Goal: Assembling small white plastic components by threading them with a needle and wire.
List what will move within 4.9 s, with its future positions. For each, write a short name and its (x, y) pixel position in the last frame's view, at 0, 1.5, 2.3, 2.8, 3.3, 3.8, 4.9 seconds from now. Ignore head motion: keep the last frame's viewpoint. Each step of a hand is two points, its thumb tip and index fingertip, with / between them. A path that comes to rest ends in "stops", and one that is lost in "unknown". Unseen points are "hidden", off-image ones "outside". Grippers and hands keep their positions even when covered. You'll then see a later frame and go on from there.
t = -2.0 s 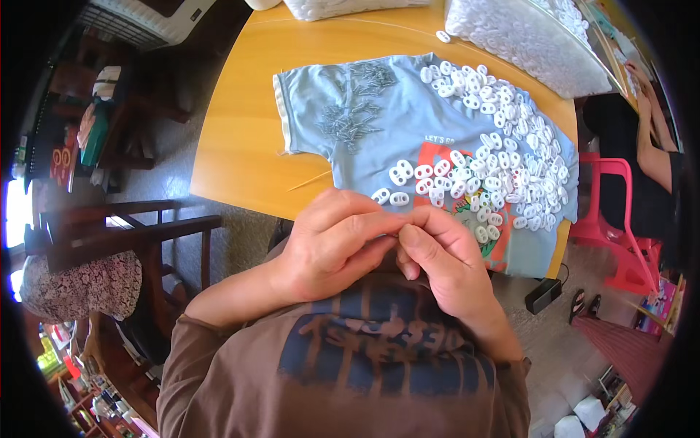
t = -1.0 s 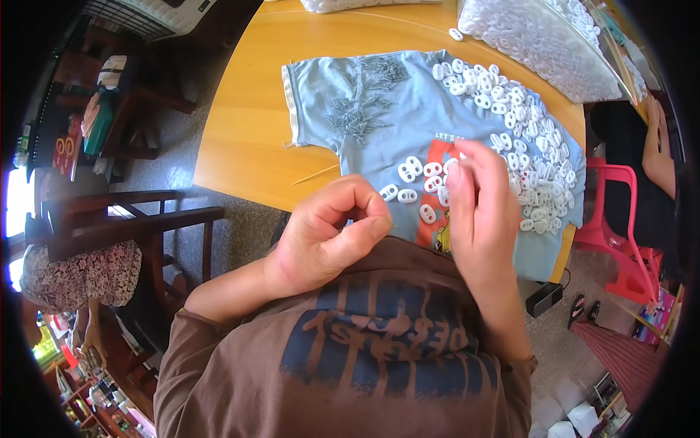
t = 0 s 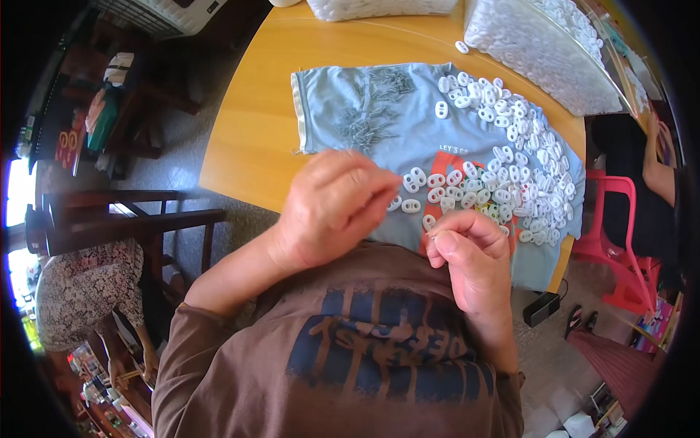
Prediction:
heap of white plastic cord-lock parts: (482, 189) (524, 199) (489, 204) (473, 185) stops
left hand: (385, 197)/(395, 184) (491, 215)/(522, 196) (519, 199)/(531, 197) (452, 191)/(480, 175) (439, 216)/(462, 201) (465, 193)/(483, 184) (472, 198)/(483, 194)
right hand: (445, 235)/(438, 235) (584, 259)/(578, 257) (582, 257)/(577, 253) (585, 255)/(575, 254) (582, 253)/(573, 248) (580, 251)/(571, 248) (564, 241)/(559, 240)

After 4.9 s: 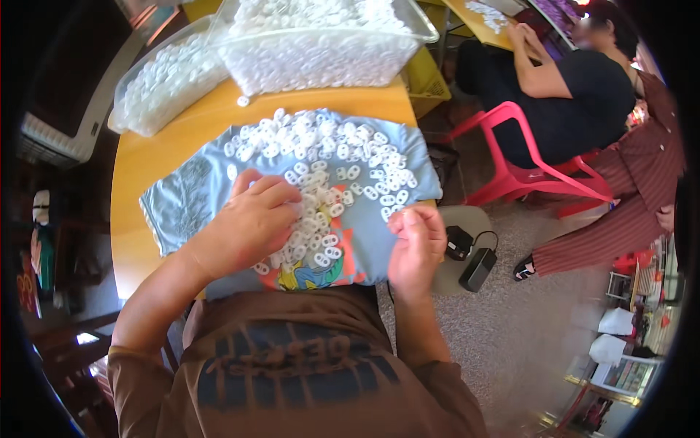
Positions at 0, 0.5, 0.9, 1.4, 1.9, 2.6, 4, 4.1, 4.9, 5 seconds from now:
white plastic cord-lock insert: hidden (275, 220) (240, 272) (244, 275) (247, 279) (250, 285) (241, 278) (243, 278) (225, 256) (227, 258)
small metal spring: hidden hidden (260, 267) (249, 278) (254, 277) (261, 282) (247, 277) (249, 276) (234, 259) (236, 259)
white oval cord-lock shell: hidden hidden hidden hidden hidden (374, 218) (374, 218) (374, 218) (390, 208) (388, 207)
left hand: (285, 230)/(292, 221) (262, 238)/(257, 230) (234, 283)/(237, 257) unknown
right hand: (412, 213)/(408, 216) (420, 212)/(413, 215) (264, 267)/(263, 262) (253, 279)/(253, 276) (261, 281)/(261, 278) (264, 286)/(258, 273) (261, 282)/(261, 276) (258, 282)/(258, 275) (397, 217)/(396, 204) (395, 216)/(395, 204)

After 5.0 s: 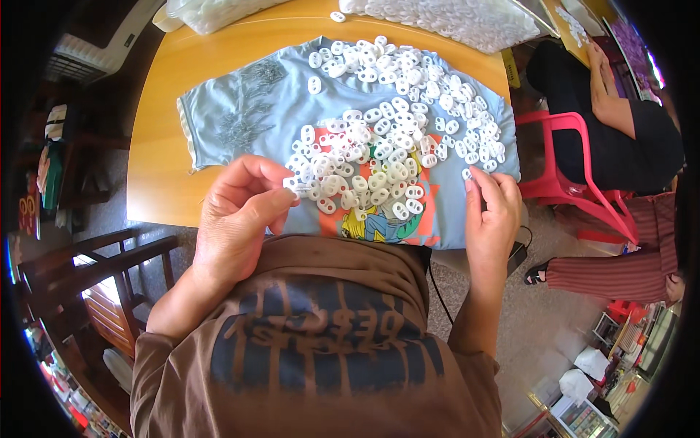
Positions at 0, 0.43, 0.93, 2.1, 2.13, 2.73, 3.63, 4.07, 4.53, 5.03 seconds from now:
white plastic cord-lock insert: (291, 185) (301, 193) (317, 221) (326, 216) (327, 216) (338, 225) (334, 228) hidden hidden hidden
small metal spring: (303, 189) (315, 203) (334, 225) hidden hidden hidden hidden hidden hidden hidden
white oval cord-lock shell: (467, 174) (457, 190) (364, 209) (355, 210) (355, 210) (355, 217) (347, 221) (337, 222) (326, 215) (329, 225)
left hand: (284, 193)/(281, 175) (295, 206)/(301, 173) (309, 234)/(317, 211) (323, 230)/(329, 205) (324, 229)/(332, 201) (319, 235)/(346, 196) (321, 247)/(336, 208) (315, 243)/(323, 216) (316, 235)/(322, 212) (307, 244)/(316, 213)
right hand: (475, 186)/(478, 173) (457, 192)/(459, 172) (378, 211)/(358, 184) (354, 229)/(355, 197) (355, 229)/(355, 197) (346, 246)/(354, 199) (351, 258)/(346, 199) (340, 256)/(333, 203) (333, 248)/(329, 204) (328, 257)/(347, 205)

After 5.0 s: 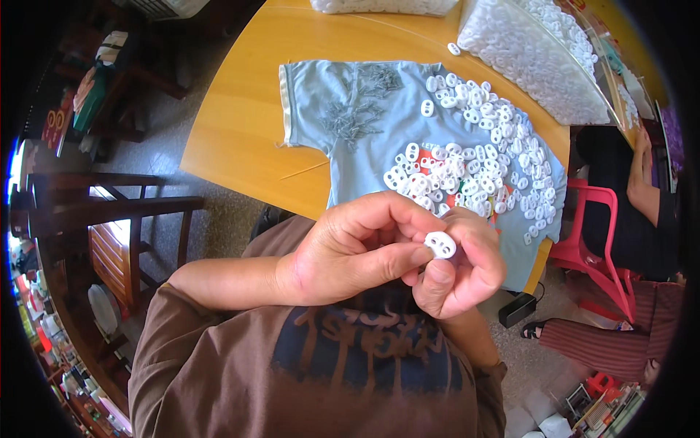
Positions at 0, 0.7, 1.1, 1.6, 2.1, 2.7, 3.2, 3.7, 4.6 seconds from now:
white oval cord-lock shell: (440, 244) (437, 231) (296, 162) hidden hidden hidden hidden hidden hidden
left hand: (418, 256)/(434, 230) (423, 237)/(437, 220) (284, 180)/(283, 152) (216, 163)/(215, 158) (153, 154)/(152, 146) (424, 224)/(448, 213) (429, 232)/(450, 222) (439, 242)/(446, 231) (378, 266)/(408, 247)
right hand: (435, 272)/(472, 234) (436, 253)/(450, 221) (425, 242)/(426, 218) (532, 245)/(531, 226) (534, 238)/(532, 220) (523, 231)/(517, 216) (517, 226)/(512, 213) (517, 216)/(512, 205) (386, 129)/(392, 124)

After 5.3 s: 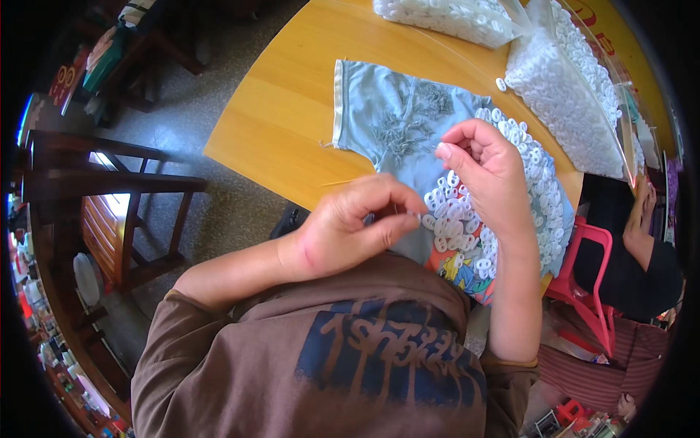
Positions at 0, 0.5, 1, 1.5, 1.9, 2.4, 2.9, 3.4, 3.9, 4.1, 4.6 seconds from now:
white plastic cord-lock insert: (422, 218) (428, 228) (434, 237) (429, 232) (430, 233) (430, 234) (424, 232) (418, 222) (420, 219) (421, 220) (480, 246)
small metal spring: (436, 151) (455, 234) (442, 243) (437, 239) (435, 239) (436, 240) (431, 237) (429, 233) (427, 229) (428, 229) (489, 257)
white oval cord-lock shell: hidden hidden hidden hidden hidden hidden hidden (534, 246) (518, 239) (517, 242) (522, 258)
left hand: (410, 226)/(416, 212) (412, 228)/(434, 208) (419, 238)/(436, 221) (416, 232)/(433, 218) (414, 236)/(430, 223) (418, 238)/(431, 227) (410, 237)/(422, 224) (409, 226)/(415, 211) (413, 224)/(417, 211) (415, 222)/(419, 209) (468, 242)/(480, 231)
right hand: (444, 150)/(447, 144) (454, 245)/(474, 211) (446, 252)/(463, 221) (441, 249)/(459, 225) (443, 244)/(457, 232) (437, 251)/(452, 240) (436, 246)/(440, 236) (430, 237)/(430, 228) (513, 247)/(523, 235) (514, 245)/(522, 241) (533, 260)/(522, 232)

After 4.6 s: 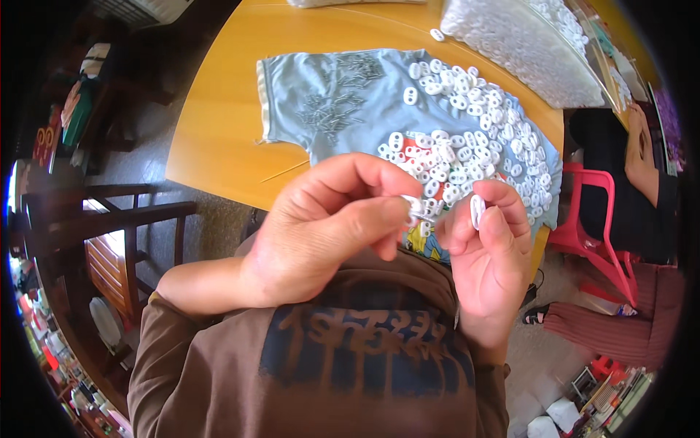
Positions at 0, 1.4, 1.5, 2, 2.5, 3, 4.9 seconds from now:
white plastic cord-lock insert: (412, 207) (414, 208) (416, 210) (424, 218) (424, 219) (424, 229) (417, 225)
white oval cord-lock shell: (478, 212) (433, 211) (433, 211) (433, 209) (433, 212) (432, 223) (427, 218)
left hand: (394, 205)/(409, 189) (398, 213)/(405, 195) (398, 216)/(405, 195) (407, 228)/(415, 202) (407, 234)/(423, 176) (412, 247)/(432, 194) (406, 243)/(424, 193)
right hand: (497, 213)/(476, 181) (441, 223)/(449, 193) (440, 222)/(446, 192) (447, 218)/(445, 191) (444, 228)/(441, 185) (442, 240)/(439, 195) (424, 238)/(432, 196)

